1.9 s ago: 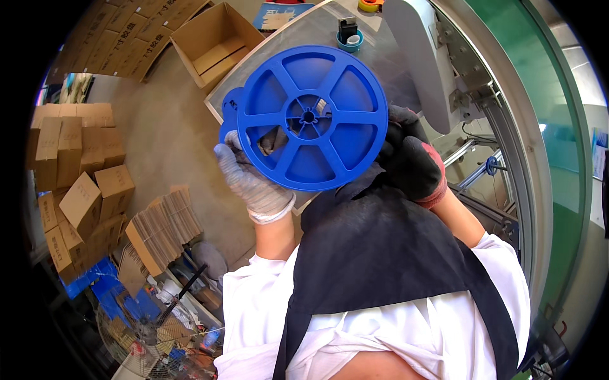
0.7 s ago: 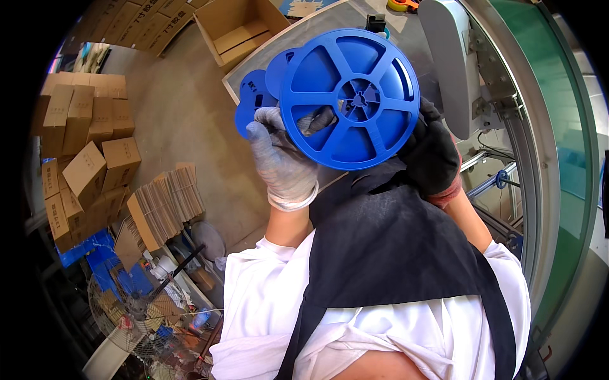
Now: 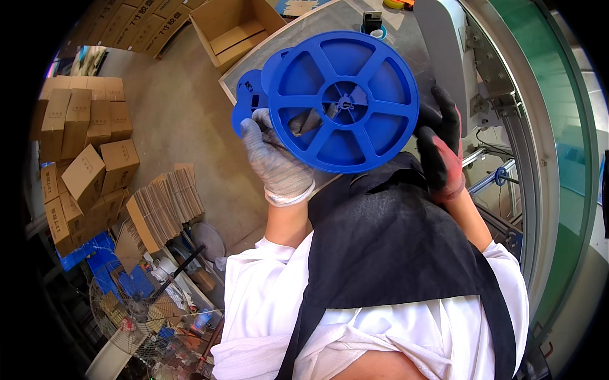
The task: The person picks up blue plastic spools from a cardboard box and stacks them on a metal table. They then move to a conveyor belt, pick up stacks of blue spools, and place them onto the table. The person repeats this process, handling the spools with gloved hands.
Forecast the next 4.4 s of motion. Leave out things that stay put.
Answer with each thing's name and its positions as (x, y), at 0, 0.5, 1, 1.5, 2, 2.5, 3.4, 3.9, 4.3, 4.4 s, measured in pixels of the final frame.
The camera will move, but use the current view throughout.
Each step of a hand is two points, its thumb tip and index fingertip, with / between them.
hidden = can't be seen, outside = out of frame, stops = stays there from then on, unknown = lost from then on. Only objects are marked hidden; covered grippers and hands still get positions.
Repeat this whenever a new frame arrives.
blue plastic spool: (344, 102) (359, 117) (372, 134) (365, 111) (365, 111) hidden hidden hidden hidden hidden
left hand: (241, 124)/(270, 127) (264, 113)/(294, 111) (351, 130)/(340, 128) (340, 107)/(325, 102) (335, 159)/(334, 161) (399, 200)/(395, 201) (458, 320)/(460, 314) (459, 326)/(459, 321) (465, 330)/(465, 327) (467, 334)/(468, 331)
right hand: (428, 130)/(426, 93) (421, 132)/(426, 114) (402, 135)/(398, 137) (398, 124)/(411, 118) (411, 256)/(408, 256) (360, 302)/(357, 300) (372, 333)/(372, 330) (409, 350)/(408, 348) (420, 363)/(418, 360) (418, 362)/(416, 359)

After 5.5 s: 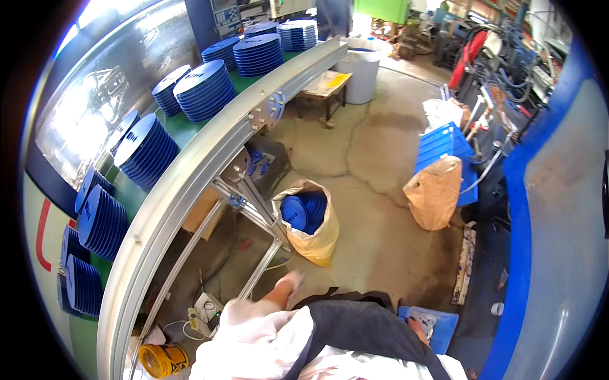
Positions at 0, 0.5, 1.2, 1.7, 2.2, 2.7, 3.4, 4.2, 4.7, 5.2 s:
blue plastic spool: (200, 77) (200, 77) (190, 102) (248, 204) (299, 210) (300, 203) (300, 194) (306, 198) (307, 197) (306, 212)
left hand: (293, 289)/(301, 276) (335, 222)/(329, 224) (327, 192)/(319, 196) (318, 133)/(305, 137) (334, 98)/(316, 110) (328, 94)/(313, 101) (324, 103)/(316, 102) (331, 117)/(320, 115) (336, 117)/(326, 116) (346, 128)/(334, 123)
right hand: (402, 317)/(404, 315) (420, 206)/(422, 205) (263, 53)/(254, 41) (331, 53)/(326, 44) (321, 76)/(316, 85) (330, 85)/(321, 88) (331, 88)/(322, 87) (331, 86)/(323, 88) (337, 95)/(325, 91) (335, 97)/(324, 98)

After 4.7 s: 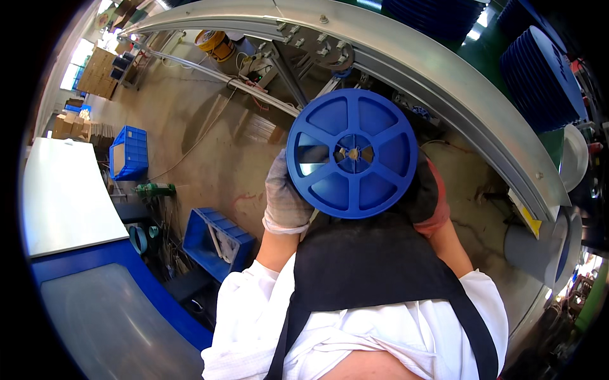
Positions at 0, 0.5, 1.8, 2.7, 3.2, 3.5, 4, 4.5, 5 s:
blue plastic spool: (352, 153) (327, 161) (262, 161) outside hidden hidden hidden hidden hidden
left hand: (280, 153)/(305, 141) (263, 169)/(284, 153) (267, 165)/(274, 150) outside outside (309, 55)/(312, 22) (269, 231)/(262, 217) (213, 233)/(209, 225) (163, 183)/(163, 180)
right hand: (399, 175)/(402, 151) (380, 167)/(375, 145) (355, 148)/(346, 135) (423, 170)/(424, 159) (416, 166)/(420, 152) (413, 176)/(404, 167) (334, 187)/(326, 183) (218, 198)/(216, 190) (249, 137)/(252, 134)

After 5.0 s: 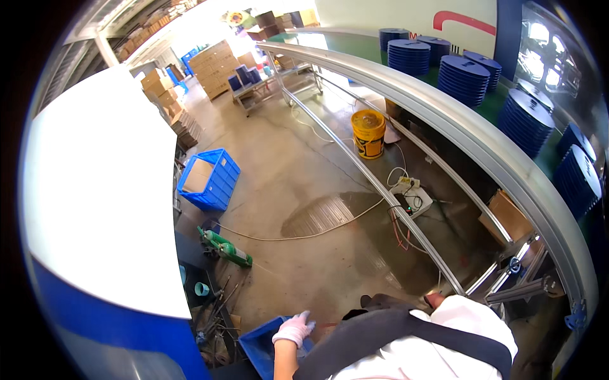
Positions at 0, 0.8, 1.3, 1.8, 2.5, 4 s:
stack of blue spools: (408, 57) (408, 57) (408, 57) (413, 63) (434, 31) (400, 8)
stack of blue spools: (434, 49) (434, 49) (434, 49) (434, 49) (434, 49) (401, 26)
left hand: (312, 323)/(305, 312) (295, 154)/(298, 148) (339, 45)/(350, 43) (406, 49)/(415, 61) (424, 17)/(434, 26) (385, 0)/(398, 4)
right hand: (419, 300)/(419, 296) (366, 195)/(372, 194) (386, 64)/(389, 56) (419, 48)/(424, 55) (436, 14)/(444, 22) unknown

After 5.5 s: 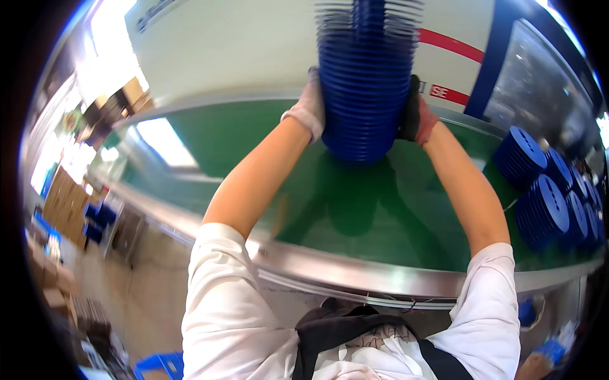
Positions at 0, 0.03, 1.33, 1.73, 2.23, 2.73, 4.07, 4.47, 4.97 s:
stack of blue spools: (368, 24) (365, 21) (63, 231) (60, 247) (59, 245) (58, 243) (92, 213) (99, 216) (99, 219)
stack of blue spools: (364, 81) (362, 81) (83, 260) (76, 259) (70, 254) (67, 247) hidden hidden hidden
stack of blue spools: (361, 133) (357, 135) (104, 278) (89, 267) (79, 259) (74, 249) hidden hidden hidden
left hand: (328, 106)/(339, 85) (319, 104)/(331, 82) (77, 273)/(81, 262) (72, 272)/(75, 264) (65, 263)/(70, 261) (64, 256)/(67, 254) (88, 218)/(91, 217) (96, 217)/(99, 217) (96, 217)/(100, 218)
right hand: (416, 72)/(379, 88) (414, 69)/(375, 86) (81, 234)/(88, 245) (72, 235)/(74, 245) (69, 236)/(71, 242) (66, 231)/(68, 236) unknown

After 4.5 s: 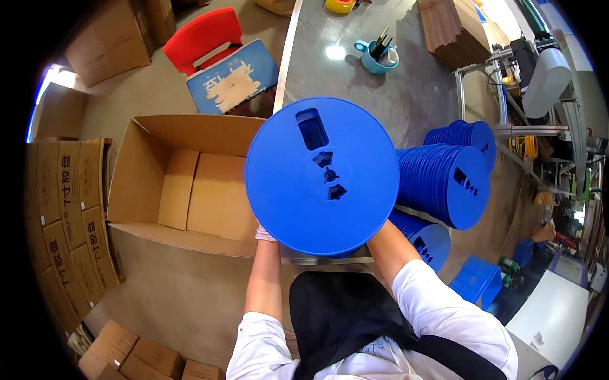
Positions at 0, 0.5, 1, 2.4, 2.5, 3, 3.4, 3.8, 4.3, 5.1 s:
stack of blue spools: (322, 175) (316, 188) (264, 158) hidden hidden hidden hidden hidden hidden hidden
stack of blue spools: hidden hidden hidden hidden hidden hidden hidden hidden (585, 190) (582, 177)
left hand: (270, 191)/(270, 180) (271, 190)/(274, 180) (251, 239)/(247, 225) (529, 244)/(528, 238) (532, 237)/(532, 232) (510, 219)/(506, 215) (535, 201)/(534, 200) (545, 205)/(543, 204) (572, 204)/(571, 202) (585, 175)/(582, 171)

